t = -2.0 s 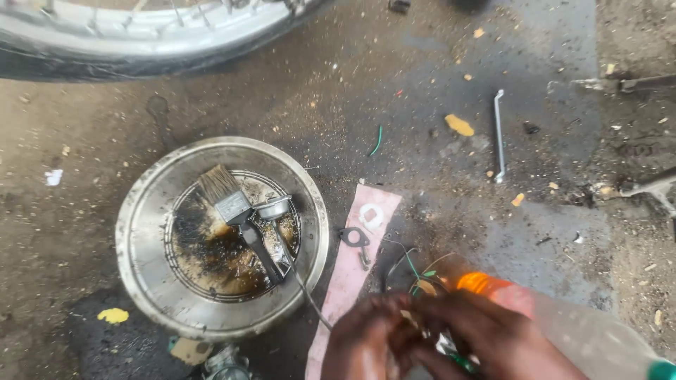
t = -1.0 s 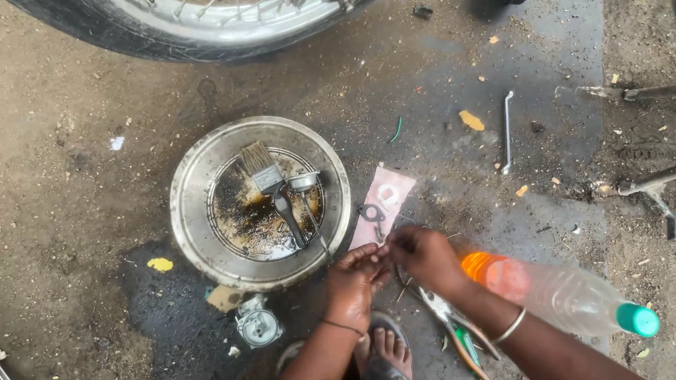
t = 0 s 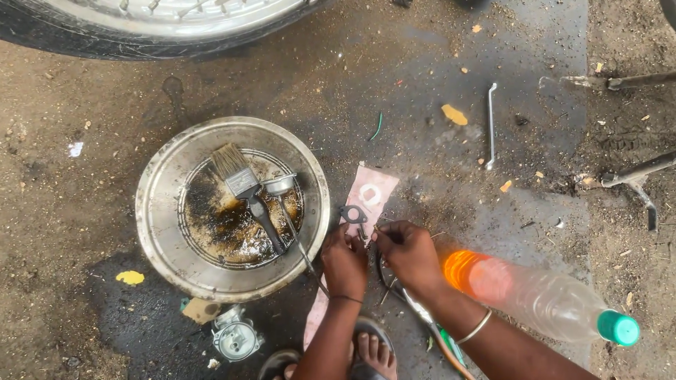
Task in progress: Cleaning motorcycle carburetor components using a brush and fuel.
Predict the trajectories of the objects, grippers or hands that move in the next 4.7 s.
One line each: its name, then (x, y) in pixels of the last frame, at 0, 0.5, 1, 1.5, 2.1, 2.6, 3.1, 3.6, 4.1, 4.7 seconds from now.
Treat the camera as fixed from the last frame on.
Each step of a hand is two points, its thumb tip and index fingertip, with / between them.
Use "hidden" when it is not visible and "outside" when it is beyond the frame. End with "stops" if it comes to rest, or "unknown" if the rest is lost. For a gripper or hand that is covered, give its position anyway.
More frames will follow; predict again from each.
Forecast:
metal carburetor body: (236, 337) (236, 337) (236, 337) (236, 337) (236, 337) (236, 337) (236, 337) (236, 337) (236, 337) (252, 319)
left hand: (353, 239)/(348, 226) (353, 244)/(346, 232) (378, 321)/(373, 305) (359, 298)/(356, 289) (360, 300)/(358, 290) (339, 357)/(358, 322) (211, 321)/(203, 300) outside/(209, 336) (237, 379)/(213, 337) (227, 369)/(217, 329)
right hand: (375, 235)/(376, 235) (371, 235)/(374, 234) (349, 227)/(351, 223) (357, 226)/(352, 217) (359, 223)/(355, 216) (395, 274)/(394, 244) (552, 359)/(501, 279) (489, 282)/(466, 250) (469, 342)/(425, 301) (266, 334)/(269, 326)

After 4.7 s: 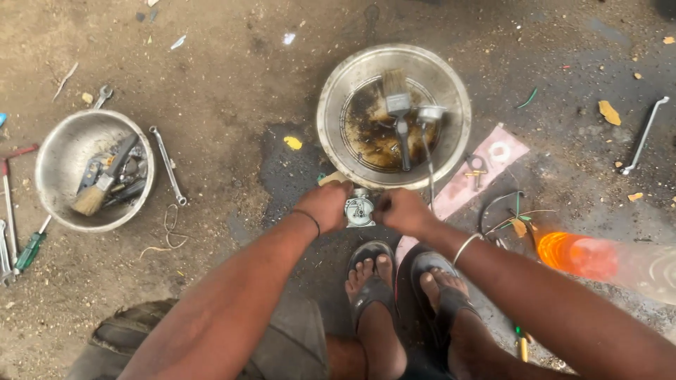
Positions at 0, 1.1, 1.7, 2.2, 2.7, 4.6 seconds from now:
metal carburetor body: (359, 210) (360, 205) (360, 203) (362, 207) (362, 207) (386, 234)
left hand: (344, 221)/(347, 192) (344, 211)/(344, 196) (342, 212)/(354, 189) (350, 208)/(368, 197) (351, 202)/(359, 197) (321, 323)/(337, 288)
right hand: (376, 216)/(378, 213) (364, 211)/(380, 214) (369, 208)/(375, 211) (369, 211)/(372, 211) (368, 213)/(372, 214) (530, 188)/(528, 189)

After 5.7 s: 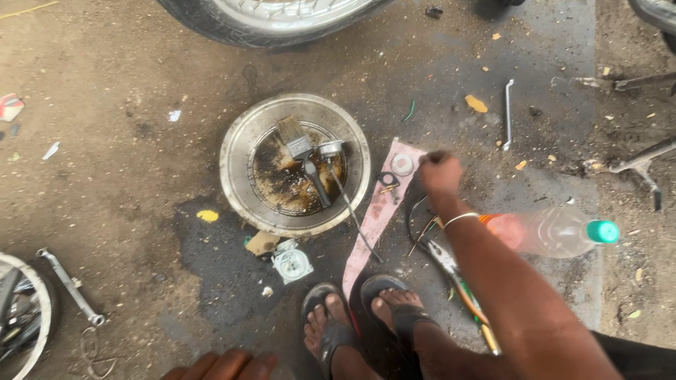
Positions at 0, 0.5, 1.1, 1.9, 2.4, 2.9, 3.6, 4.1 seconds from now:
metal carburetor body: (292, 263) (292, 263) (292, 263) (292, 263) (242, 311) (281, 283) (277, 300) (292, 292)
wide steel basin: (295, 165) (295, 165) (295, 165) (296, 177) (305, 218) (318, 241) stops
round metal cap with cable: (331, 149) (331, 149) (331, 149) (331, 149) (331, 149) (339, 207) (357, 207) (362, 219)
left hand: outside/(264, 358) outside/(271, 373) (267, 314)/(255, 280) (307, 300)/(279, 253) (277, 325)/(215, 283) (313, 297)/(259, 267) (312, 309)/(253, 286) (325, 308)/(271, 272)
right hand: (422, 159)/(429, 157) (446, 211)/(426, 199) (430, 294)/(407, 276) (333, 247)/(326, 239) (356, 290)/(345, 282) (347, 277)/(348, 255) (413, 235)/(407, 221) (362, 274)/(351, 252)

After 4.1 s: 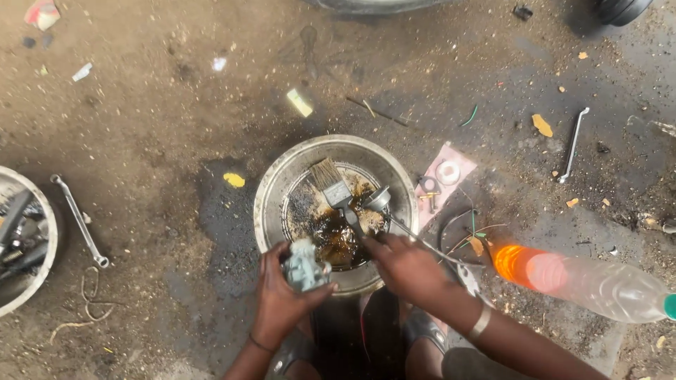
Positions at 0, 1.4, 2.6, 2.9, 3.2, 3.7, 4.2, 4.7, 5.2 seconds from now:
metal carburetor body: (304, 265) (320, 246) (318, 253) (327, 243) (326, 247) (327, 248) (327, 248) (322, 239) (327, 239)
black-handled paintbrush: (338, 195) (373, 244) (355, 238) (358, 248) (368, 236) (382, 240) (375, 239) (376, 240) (362, 237)
left hand: (333, 287)/(285, 239) (322, 263)/(303, 222) (322, 276)/(299, 230) (331, 267)/(312, 229) (340, 268)/(305, 218) (339, 264)/(307, 216) (339, 265)/(308, 214) (338, 256)/(291, 205) (340, 265)/(312, 202)
right hand: (376, 261)/(369, 237) (412, 307)/(405, 290) (408, 268)/(406, 250) (411, 282)/(404, 252) (420, 271)/(420, 255) (404, 268)/(406, 257) (397, 262)/(405, 251) (404, 272)/(408, 255) (384, 259)/(382, 244)

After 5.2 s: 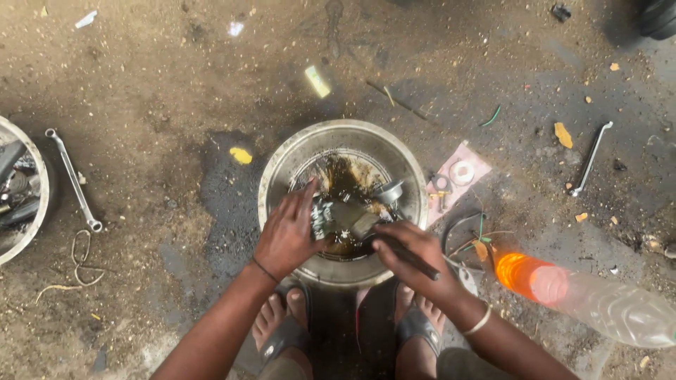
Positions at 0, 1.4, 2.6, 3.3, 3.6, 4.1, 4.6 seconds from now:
black-handled paintbrush: (367, 226) (366, 229) (368, 225) (377, 202) (383, 197) (358, 214) (388, 181)
left hand: (331, 246)/(309, 178) (327, 240)/(305, 178) (326, 243)/(302, 181) (323, 241)/(302, 188) (326, 235)/(299, 188) (330, 251)/(310, 201) (329, 252)/(313, 203)
right hand: (379, 247)/(378, 230) (385, 225)/(382, 225) (386, 225)/(384, 219) (385, 202)/(384, 205) (400, 197)/(398, 199) (399, 189)/(393, 200) (417, 176)/(412, 176)

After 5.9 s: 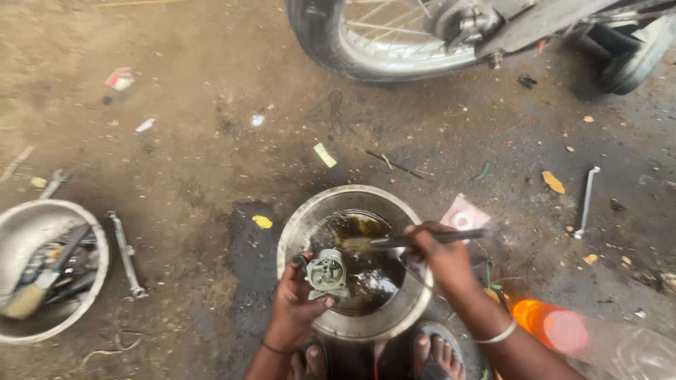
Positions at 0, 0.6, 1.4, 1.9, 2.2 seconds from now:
metal carburetor body: (326, 274) (320, 260) (319, 264) (327, 273) (321, 271)
black-handled paintbrush: (382, 244) (368, 263) (360, 273) (387, 256) (368, 262)
left hand: (336, 306)/(317, 258) (303, 258)/(321, 253) (303, 261)/(330, 260) (307, 270)/(333, 261) (306, 265)/(329, 261)
right hand: (417, 235)/(410, 238) (403, 262)/(397, 263) (390, 275)/(388, 269) (412, 252)/(409, 254) (386, 271)/(391, 262)

